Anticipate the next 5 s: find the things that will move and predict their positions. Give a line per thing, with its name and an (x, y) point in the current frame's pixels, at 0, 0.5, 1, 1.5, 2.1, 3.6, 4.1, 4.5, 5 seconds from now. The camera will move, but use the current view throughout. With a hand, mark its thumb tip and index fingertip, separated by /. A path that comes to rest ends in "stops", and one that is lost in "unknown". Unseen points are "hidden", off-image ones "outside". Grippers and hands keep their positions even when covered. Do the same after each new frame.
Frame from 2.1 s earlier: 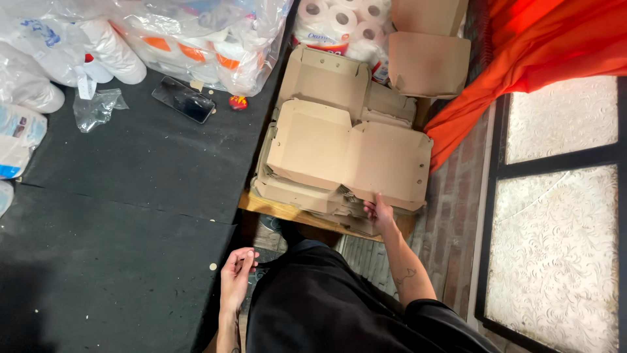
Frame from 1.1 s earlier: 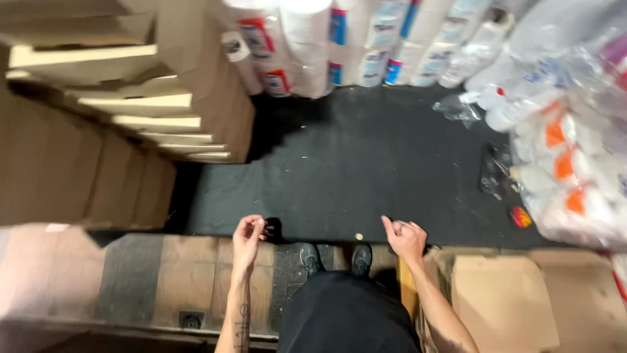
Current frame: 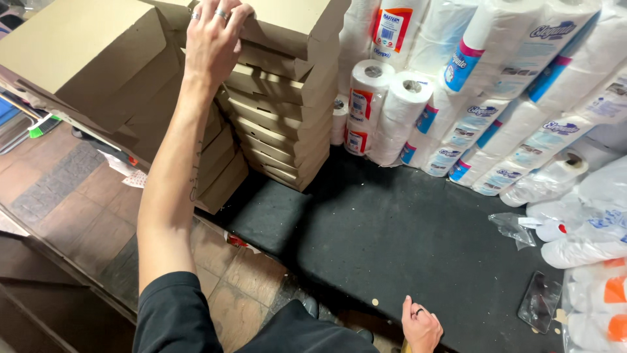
brown cardboard pizza box: (284, 20) (356, 70) (428, 249) (413, 262) (404, 273) (391, 233) (391, 235) (391, 236) (417, 254)
left hand: (221, 35)/(245, 12) (315, 132)/(318, 116) (408, 276)/(404, 244) (399, 288)/(394, 252) (379, 253)/(377, 231) (374, 291)/(381, 276) (361, 284)/(375, 270) (364, 276)/(371, 272) (342, 280)/(347, 276)
right hand: (411, 299)/(413, 323) (384, 286)/(384, 288) (415, 265)/(462, 257) (409, 273)/(445, 264) (429, 310)/(468, 294) (387, 286)/(390, 278) (386, 277)/(389, 280) (384, 276)/(386, 278) (438, 305)/(429, 302)

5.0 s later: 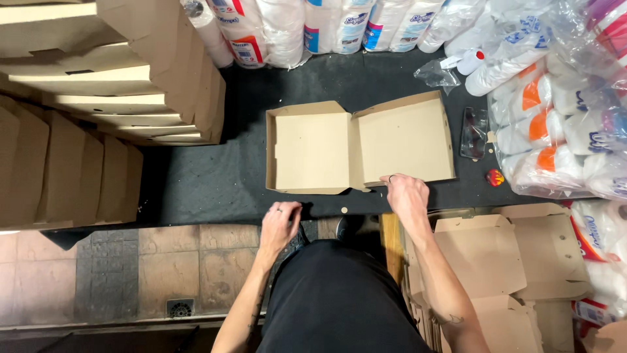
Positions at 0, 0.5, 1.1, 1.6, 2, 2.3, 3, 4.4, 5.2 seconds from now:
brown cardboard pizza box: (357, 147) (359, 145) (358, 147) (356, 157) (377, 154) (384, 152) (354, 134) (338, 141) (332, 143)
left hand: (299, 211)/(301, 205) (279, 205)/(283, 193) (274, 192)/(282, 193) (262, 188)/(267, 163) (318, 227)/(310, 213) (330, 233)/(340, 213) (367, 183)/(360, 180) (305, 177)/(303, 177) (304, 177)/(306, 179)
right hand: (391, 185)/(383, 185) (292, 194)/(292, 192) (291, 187)/(293, 188) (318, 224)/(316, 227) (339, 240)/(334, 218) (377, 240)/(370, 242) (391, 215)/(405, 199) (353, 192)/(355, 188) (317, 179)/(316, 180)

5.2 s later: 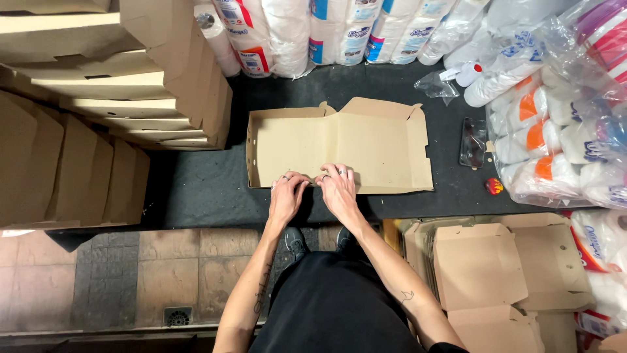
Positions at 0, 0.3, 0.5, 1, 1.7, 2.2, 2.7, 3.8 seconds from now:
brown cardboard pizza box: (335, 149) (336, 148) (339, 144) (354, 153) (352, 155) (342, 148) (318, 111) (319, 111)
left hand: (308, 182)/(309, 183) (309, 181)/(311, 182) (303, 185)/(307, 183) (272, 207)/(277, 211) (326, 249)/(326, 248) (313, 230)/(311, 228) (337, 194)/(338, 188) (299, 200)/(301, 193)
right hand: (320, 184)/(319, 185) (316, 186)/(316, 187) (333, 184)/(333, 186) (351, 193)/(344, 190) (400, 166)/(427, 156) (396, 159)/(401, 149) (352, 201)/(351, 195) (359, 197)/(345, 190)

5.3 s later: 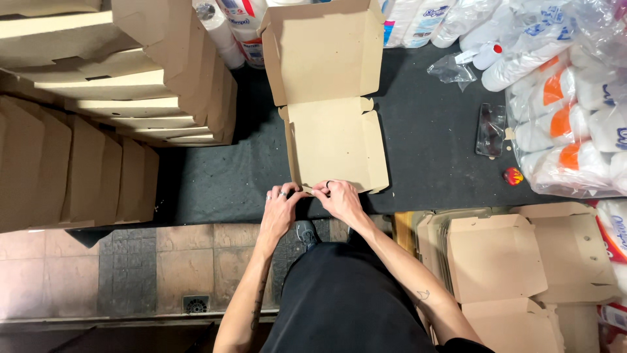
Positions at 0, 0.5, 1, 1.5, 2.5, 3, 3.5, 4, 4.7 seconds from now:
brown cardboard pizza box: (327, 103) (321, 108) (370, 144) (537, 192) outside outside (549, 312) stops
left hand: (294, 201)/(305, 197) (271, 201)/(280, 196) (296, 158)/(284, 158) (363, 198)/(353, 197) (395, 251)/(397, 251) (396, 251)/(397, 250) (370, 203)/(372, 201) (115, 115)/(97, 87) outside
right hand: (315, 193)/(315, 190) (322, 205)/(322, 201) (394, 217)/(401, 222) (454, 267)/(439, 270) outside/(478, 352) (488, 345)/(463, 335) (448, 252)/(432, 259) (392, 209)/(396, 229) (383, 203)/(389, 223)

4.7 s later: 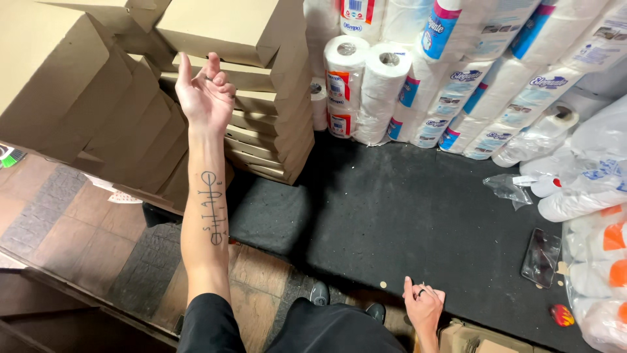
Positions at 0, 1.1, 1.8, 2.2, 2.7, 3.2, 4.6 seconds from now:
brown cardboard pizza box: (225, 27) (226, 162) (339, 206) (359, 187) (381, 226) (392, 241) (383, 224)
left hand: (183, 54)/(210, 57) (217, 160)/(244, 163) (332, 225)/(326, 219) (343, 219)/(358, 198) (358, 216)/(346, 190) (368, 230)/(351, 215) (340, 239)/(362, 255)
right hand: (408, 281)/(409, 303) (408, 280)/(419, 303) (368, 260)/(391, 245) (369, 236)/(396, 222) (398, 259)/(417, 241) (418, 262)/(434, 262) (396, 279)/(405, 273)

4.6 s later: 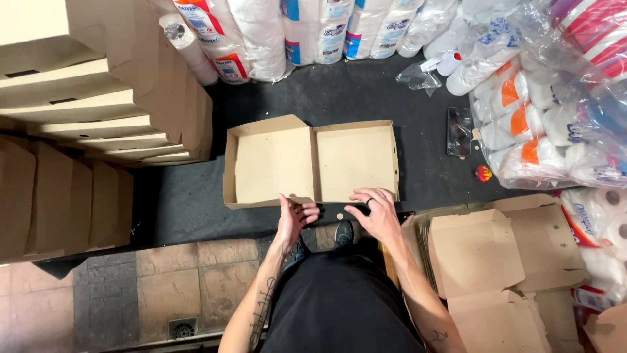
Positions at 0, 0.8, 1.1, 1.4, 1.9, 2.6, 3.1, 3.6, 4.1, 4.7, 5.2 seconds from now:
brown cardboard pizza box: (313, 163) (319, 159) (319, 155) (348, 153) (348, 156) (353, 153) (345, 156) (322, 143) (303, 147) (322, 145) (320, 156)
left hand: (277, 195)/(306, 199) (319, 211)/(327, 201) (319, 205)/(319, 201) (295, 215)/(294, 207) (272, 217)/(274, 200) (245, 206)/(256, 197) (269, 195)/(268, 195) (351, 246)/(358, 226) (345, 192)/(339, 189) (344, 190)/(341, 189) (301, 196)/(301, 187)
right hand: (345, 210)/(351, 200) (334, 202)/(337, 203) (345, 197)/(347, 198) (378, 189)/(380, 187) (286, 203)/(291, 202) (294, 200)/(298, 201) (327, 226)/(326, 225) (370, 221)/(367, 213) (376, 206)/(375, 202) (374, 194)/(372, 193) (428, 194)/(426, 188)

